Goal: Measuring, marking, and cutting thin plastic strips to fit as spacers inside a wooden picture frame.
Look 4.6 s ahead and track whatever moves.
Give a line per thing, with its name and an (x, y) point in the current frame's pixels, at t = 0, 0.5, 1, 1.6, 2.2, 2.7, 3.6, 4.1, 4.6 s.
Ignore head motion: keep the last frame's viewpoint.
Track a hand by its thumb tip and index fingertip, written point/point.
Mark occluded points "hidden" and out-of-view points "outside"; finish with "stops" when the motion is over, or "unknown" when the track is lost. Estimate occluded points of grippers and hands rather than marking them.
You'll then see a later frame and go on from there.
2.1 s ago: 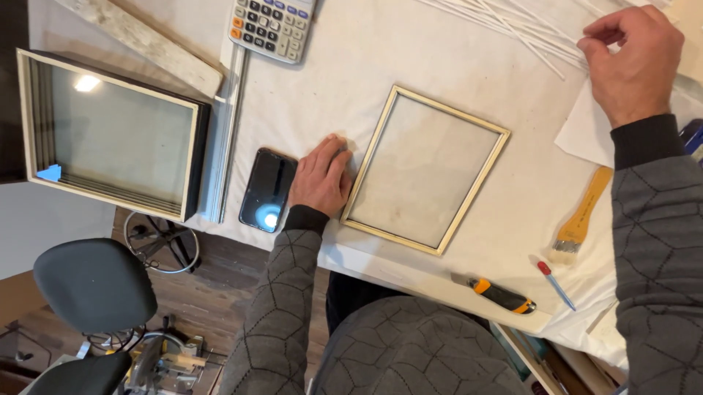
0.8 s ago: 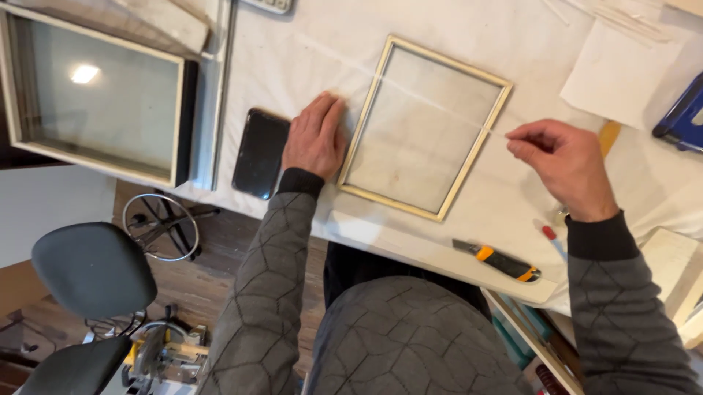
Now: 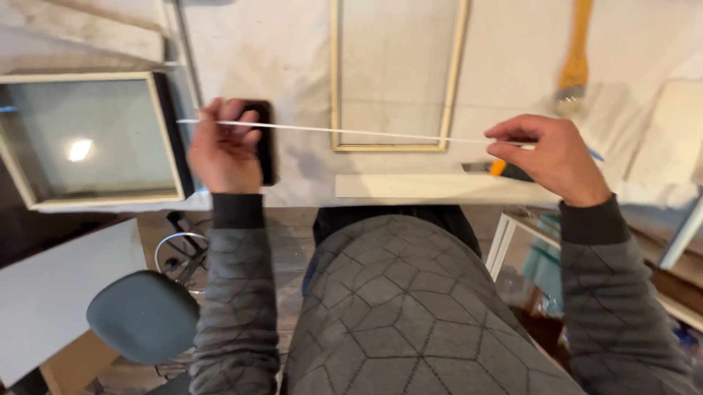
thin white plastic strip: (357, 133) (346, 143) (363, 147) (417, 165) (425, 201) (381, 234) (430, 219) (320, 210) (396, 179)
left hand: (196, 116)/(218, 103) (181, 130)/(202, 120) (203, 143)/(223, 132) (260, 156)/(278, 140) (306, 202)/(320, 187) (277, 248)/(279, 225) (396, 235)/(400, 224) (326, 217)/(335, 210) (301, 179)/(303, 178)
right hand: (493, 146)/(494, 136) (501, 154)/(491, 141) (553, 150)/(530, 143) (597, 158)/(574, 166) (538, 206)/(536, 199) (507, 226)/(505, 215) (478, 216)/(479, 207) (373, 305)/(356, 236) (489, 191)/(486, 189)

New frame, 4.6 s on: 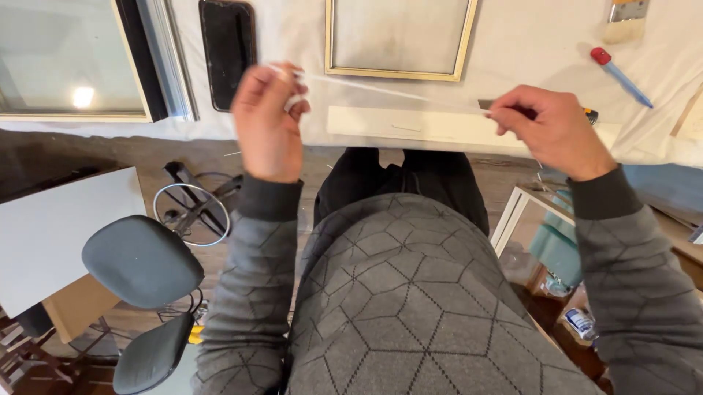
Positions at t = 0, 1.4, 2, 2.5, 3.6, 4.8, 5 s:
thin white plastic strip: (390, 93) (472, 78) (473, 79) (491, 77) (494, 73) (490, 70) (485, 69)
blue pen with red cap: (621, 77) (621, 77) (621, 77) (621, 77) (621, 77) (539, 104) (524, 106)
left hand: (277, 71)/(280, 72) (329, 75)/(320, 52) (330, 75)/(323, 54) (399, 79)/(406, 62) (438, 81)/(452, 67) stops
right hand: (495, 114)/(492, 114) (525, 83)/(524, 82) (524, 83)/(522, 82) (522, 80)/(523, 79) (537, 76)/(544, 78) (502, 74)/(509, 67) (488, 78)/(493, 74)

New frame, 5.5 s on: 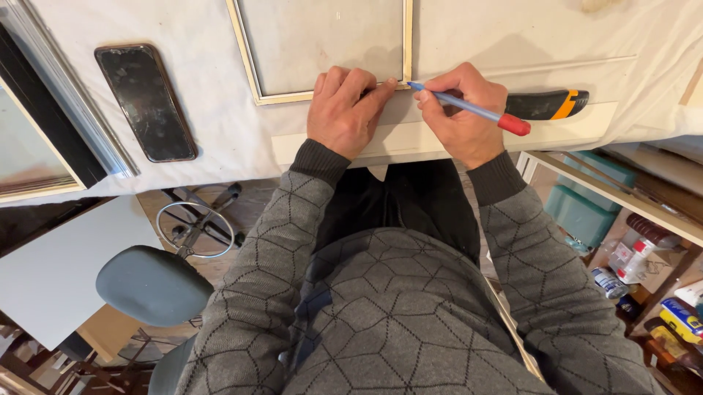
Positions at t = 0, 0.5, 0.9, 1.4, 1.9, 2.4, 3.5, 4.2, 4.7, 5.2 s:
thin white plastic strip: (431, 77) (429, 77) (430, 76) (429, 78) (428, 78) (416, 83) (413, 82) (415, 82) (416, 82) (446, 78)
blue pen with red cap: (469, 106) (465, 105) (467, 104) (467, 106) (469, 104) (481, 101) (468, 45) (467, 47) (468, 43) hidden
right hand: (421, 90)/(434, 88) (418, 91)/(431, 90) (418, 91)/(432, 90) (419, 91)/(431, 91) (421, 90)/(431, 89) (432, 82)/(439, 80) (423, 73)/(426, 68) (424, 75)/(425, 69) (419, 70)/(419, 64) (516, 13)/(528, 21)

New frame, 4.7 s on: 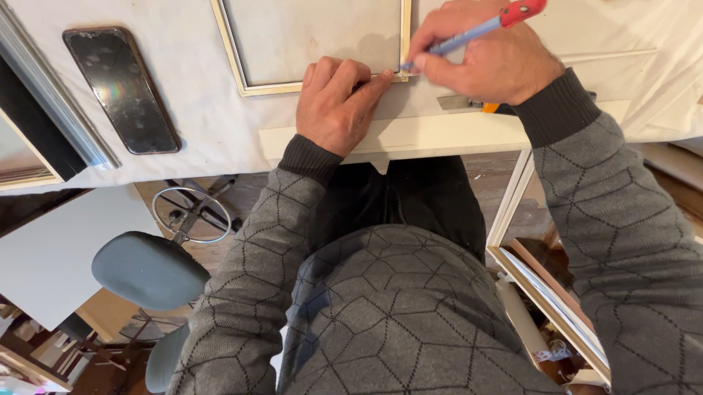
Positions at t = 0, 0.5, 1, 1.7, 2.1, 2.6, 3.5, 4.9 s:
thin white plastic strip: (415, 76) (448, 72) (428, 79) (387, 179) (363, 203) (379, 159) (392, 160) (388, 156)
black and orange utility knife: (500, 108) (500, 108) (500, 108) (500, 108) (500, 108) (500, 108) (401, 181) (384, 181)
left hand: (378, 90)/(389, 73) (377, 90)/(389, 74) (371, 98)/(370, 83) (298, 181)/(306, 175) (297, 218)/(304, 210) (303, 181)/(306, 176) (308, 175)/(319, 160) (327, 178)/(343, 160)
right hand: (418, 63)/(419, 56) (528, 1)/(540, 11) (453, 85)/(465, 78) (417, 162)/(430, 155) (342, 173)/(353, 166) (457, 208)/(464, 187) (393, 202)/(402, 174) (391, 204)/(393, 178)

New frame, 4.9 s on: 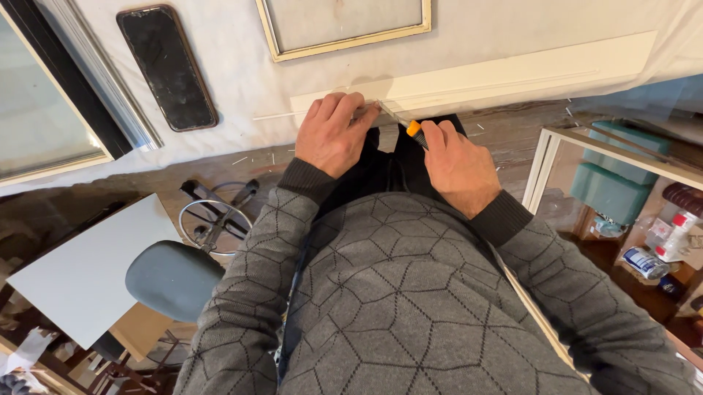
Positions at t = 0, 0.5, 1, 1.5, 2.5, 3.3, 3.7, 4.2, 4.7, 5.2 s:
thin white plastic strip: (423, 94) (421, 95) (421, 96) (422, 96) (299, 112) (299, 114) (346, 53) (351, 71) (350, 71) (351, 31)
black and orange utility knife: (417, 133) (417, 133) (418, 133) (418, 134) (437, 137) outside outside stops
left hand: (362, 126)/(378, 103) (361, 126)/(376, 105) (362, 127)/(376, 105) (362, 126)/(376, 103) (360, 126)/(372, 104) (357, 119)/(360, 104) (360, 76)/(352, 37) (293, 66)/(299, 67) (263, 69)/(272, 64) (246, 76)/(233, 63)
right hand: (427, 153)/(428, 124) (425, 152)/(428, 127) (427, 151)/(432, 132) (424, 152)/(435, 136) (432, 151)/(443, 131) (552, 24)/(568, 9) (423, 100)/(418, 70) (432, 74)/(422, 73) (436, 56)/(437, 60) (437, 15)/(438, 22)

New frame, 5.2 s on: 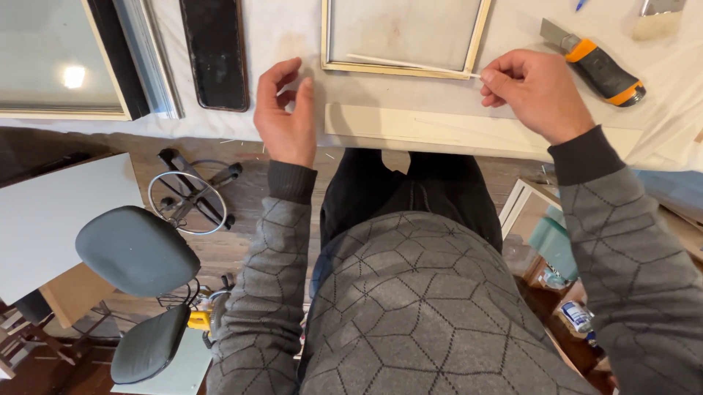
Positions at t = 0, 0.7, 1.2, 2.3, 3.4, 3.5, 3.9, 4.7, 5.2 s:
thin white plastic strip: (413, 66) (402, 62) (399, 64) (399, 55) (416, 60) (412, 61) (409, 65) (405, 65) (435, 144)
left hand: (304, 79)/(295, 64) (318, 79)/(306, 59) (325, 84)/(321, 59) (465, 72)/(482, 55) (413, 70)/(411, 55) (403, 72)/(400, 57) (389, 79)/(384, 65) (348, 68)/(340, 57) (415, 148)/(431, 128)
right hand: (489, 73)/(487, 78) (475, 61)/(477, 68) (497, 59)/(494, 61) (514, 47)/(505, 40) (472, 81)/(488, 64) (471, 81)/(485, 66) (475, 76)/(486, 70) (481, 74)/(488, 67) (462, 152)/(467, 143)

